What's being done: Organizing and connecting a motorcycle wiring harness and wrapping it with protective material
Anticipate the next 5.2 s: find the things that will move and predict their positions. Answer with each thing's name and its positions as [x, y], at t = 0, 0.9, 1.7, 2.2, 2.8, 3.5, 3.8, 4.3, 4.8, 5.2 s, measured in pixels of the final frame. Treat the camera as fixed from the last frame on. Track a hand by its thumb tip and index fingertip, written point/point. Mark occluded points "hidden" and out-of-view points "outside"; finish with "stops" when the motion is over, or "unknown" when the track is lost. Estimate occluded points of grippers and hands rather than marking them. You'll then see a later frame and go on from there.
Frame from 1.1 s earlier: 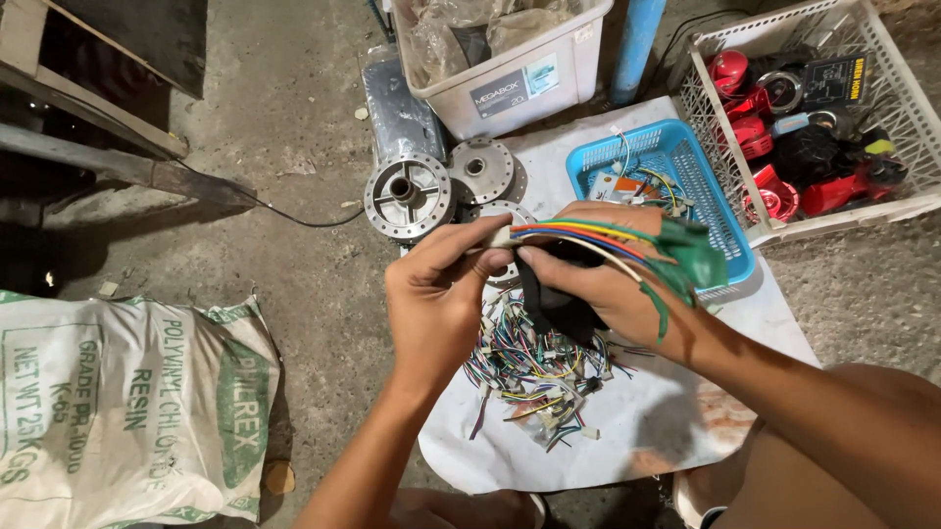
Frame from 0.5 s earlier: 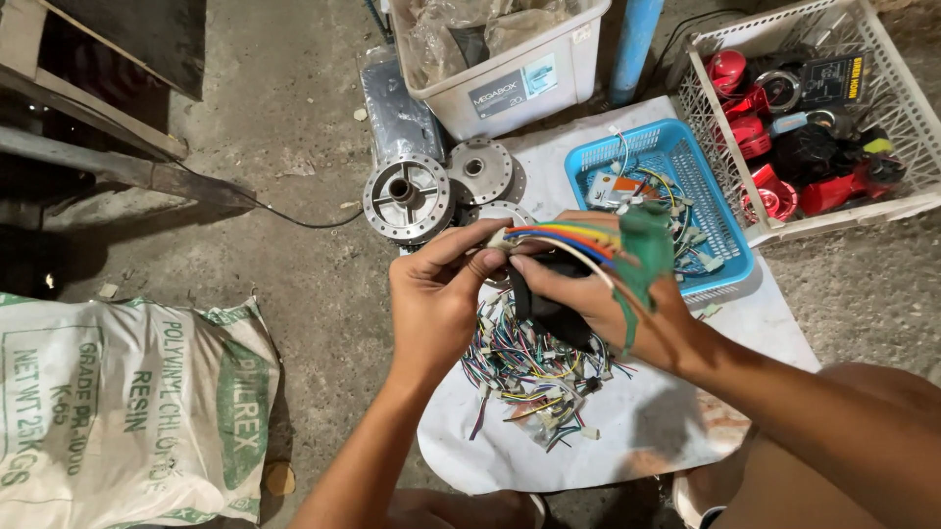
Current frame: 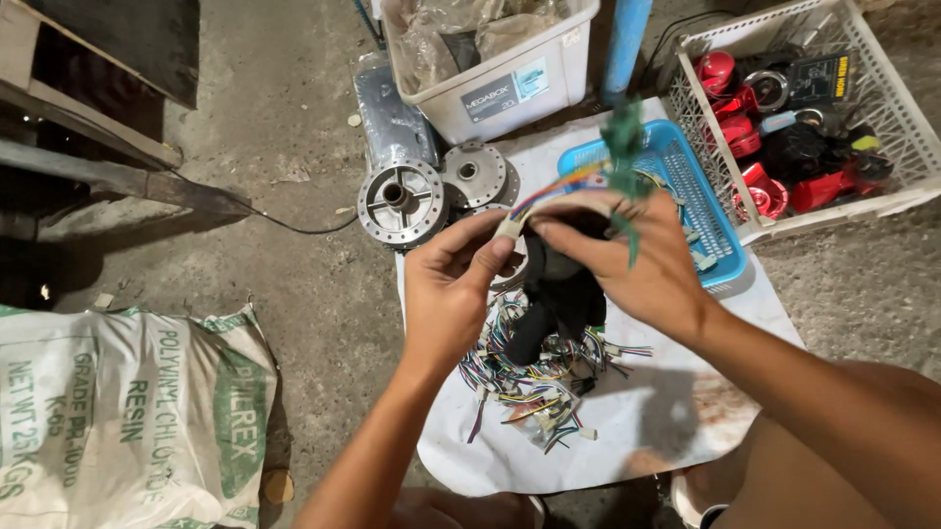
black cloth: [559, 294] [634, 353] [615, 257] [477, 324] [513, 365] [533, 346] [586, 316] [604, 304] [608, 290] [609, 319]
multicolored wire harness with green terminal sleeves: [573, 179] [640, 212] hidden hidden hidden hidden hidden hidden hidden hidden
green, blue and red wire harness with white plugs: hidden hidden hidden hidden hidden hidden hidden [534, 281] [484, 286] [506, 249]
short dark wire harness with beige connectors: hidden hidden hidden hidden hidden hidden hidden hidden [464, 363] [448, 340]
left hand: [507, 245]/[506, 216] [636, 239]/[631, 251] [598, 280]/[587, 300] [446, 332]/[456, 320] [481, 341]/[471, 335] [515, 306]/[508, 311] [543, 280]/[529, 266] [508, 284]/[515, 311] [442, 314]/[471, 306] [445, 301]/[458, 274]
right hand: [544, 231]/[532, 213] [646, 328]/[630, 316] [618, 210]/[609, 178] [492, 307]/[468, 285] [534, 383]/[539, 357] [534, 334]/[535, 315] [572, 291]/[564, 264] [601, 267]/[583, 244] [656, 222]/[620, 200] [583, 304]/[584, 299]

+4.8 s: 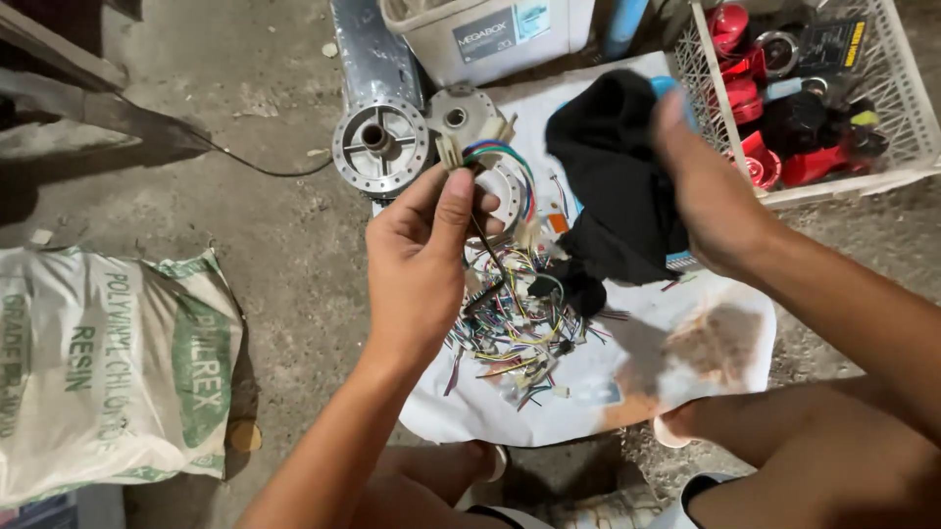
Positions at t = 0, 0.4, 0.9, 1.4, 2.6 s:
black cloth: [615, 184] [618, 204] [699, 154] [645, 192] [622, 171]
green, blue and red wire harness with white plugs: [507, 157] [525, 131] [625, 2] [588, 56] [500, 32]
short dark wire harness with beige connectors: [482, 235] [462, 222] [485, 167] [499, 194] [459, 210]
left hand: [466, 182]/[490, 181] [464, 178]/[473, 159] [459, 176]/[477, 164] [502, 184]/[518, 158] [543, 183]/[532, 161]
right hand: [676, 100]/[631, 99] [595, 189]/[594, 188] [719, 70]/[699, 62] [635, 146]/[621, 131] [698, 76]/[601, 92]

